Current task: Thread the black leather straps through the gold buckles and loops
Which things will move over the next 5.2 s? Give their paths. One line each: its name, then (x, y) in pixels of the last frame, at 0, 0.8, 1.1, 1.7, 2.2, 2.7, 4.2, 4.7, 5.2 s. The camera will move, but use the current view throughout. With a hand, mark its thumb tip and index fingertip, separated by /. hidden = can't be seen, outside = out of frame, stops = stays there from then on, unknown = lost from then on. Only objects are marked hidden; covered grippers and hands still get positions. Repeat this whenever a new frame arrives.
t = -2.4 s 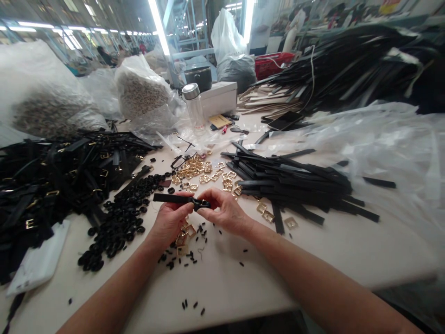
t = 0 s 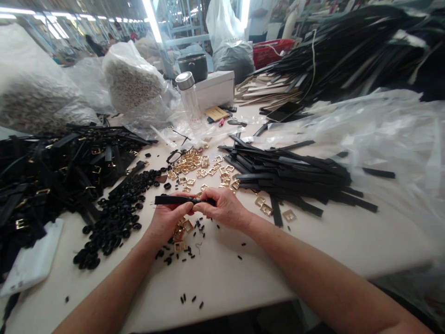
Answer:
left hand: (192, 204)/(191, 198) (190, 200)/(189, 193) (192, 200)/(189, 194) (192, 199)/(195, 200) (193, 200)/(197, 196) stops

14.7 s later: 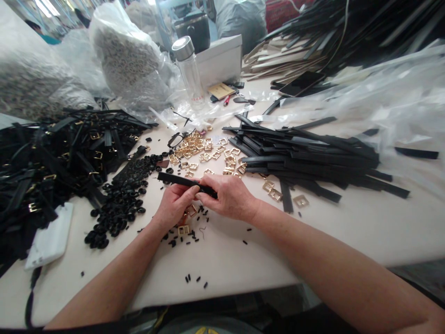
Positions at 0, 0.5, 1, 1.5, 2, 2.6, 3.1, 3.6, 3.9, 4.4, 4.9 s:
black leather strap with gold buckle: (187, 183) (187, 183) (186, 182) (187, 182) (188, 184) (188, 185) (188, 182) (185, 181) (183, 183) (175, 184) (171, 182)
left hand: (199, 187)/(203, 184) (199, 186)/(203, 184) (198, 188)/(202, 189) (200, 188)/(203, 189) (201, 188)/(204, 187) (194, 183)/(200, 181) (196, 185)/(194, 181) (197, 189)/(195, 178) (200, 189)/(196, 183) (188, 182)/(191, 179) (182, 176)/(180, 184)
right hand: (199, 194)/(202, 189) (199, 194)/(201, 189) (198, 194)/(201, 190) (200, 194)/(201, 191) (203, 194)/(199, 189) (204, 193)/(198, 190) (200, 188)/(201, 190) (199, 180)/(198, 172) (199, 182)/(195, 173) (196, 182)/(198, 180) (206, 170)/(201, 170)

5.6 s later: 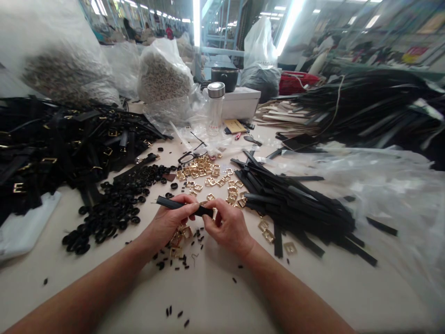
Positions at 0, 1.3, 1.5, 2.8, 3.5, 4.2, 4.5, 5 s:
black leather strap with gold buckle: (186, 207) (188, 203) (190, 200) (192, 200) (184, 194) (209, 218) (206, 204) (205, 207)
left hand: (198, 205)/(196, 211) (200, 209)/(198, 207) (200, 206)/(199, 204) (202, 203)/(200, 203) (190, 195)/(186, 194) (197, 213)/(207, 217) (198, 210)/(193, 187) (198, 209)/(198, 189)
right hand: (206, 217)/(205, 211) (210, 210)/(213, 215) (210, 208)/(214, 214) (205, 210)/(208, 201) (205, 208)/(208, 210) (210, 204)/(205, 206) (209, 207)/(206, 208) (205, 213)/(203, 210)

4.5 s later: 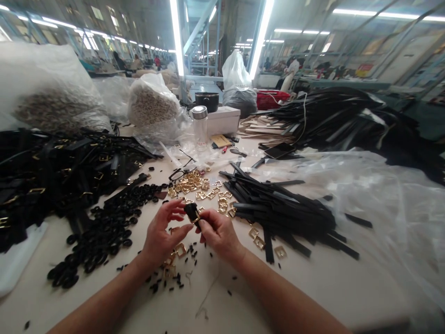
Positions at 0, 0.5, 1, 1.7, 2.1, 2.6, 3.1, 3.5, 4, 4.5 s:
black leather strap with gold buckle: (195, 218) (195, 221) (197, 222) (198, 222) (198, 221) (203, 222) (197, 223) (199, 225) (199, 227) (199, 229)
left hand: (188, 225)/(181, 202) (188, 224)/(187, 204) (181, 218)/(185, 208) (186, 221)/(186, 220) (187, 224)/(190, 226) (188, 227)/(191, 229) (190, 227)/(188, 222) (186, 226)/(187, 226) (182, 226)/(186, 224) (181, 229)/(184, 228)
right hand: (199, 221)/(196, 221) (195, 227)/(193, 224) (197, 228)/(194, 224) (195, 229)/(192, 210) (192, 226)/(195, 218) (198, 222)/(200, 213) (194, 227)/(198, 222) (197, 229)/(197, 224) (195, 231)/(195, 224) (194, 231)/(197, 227)

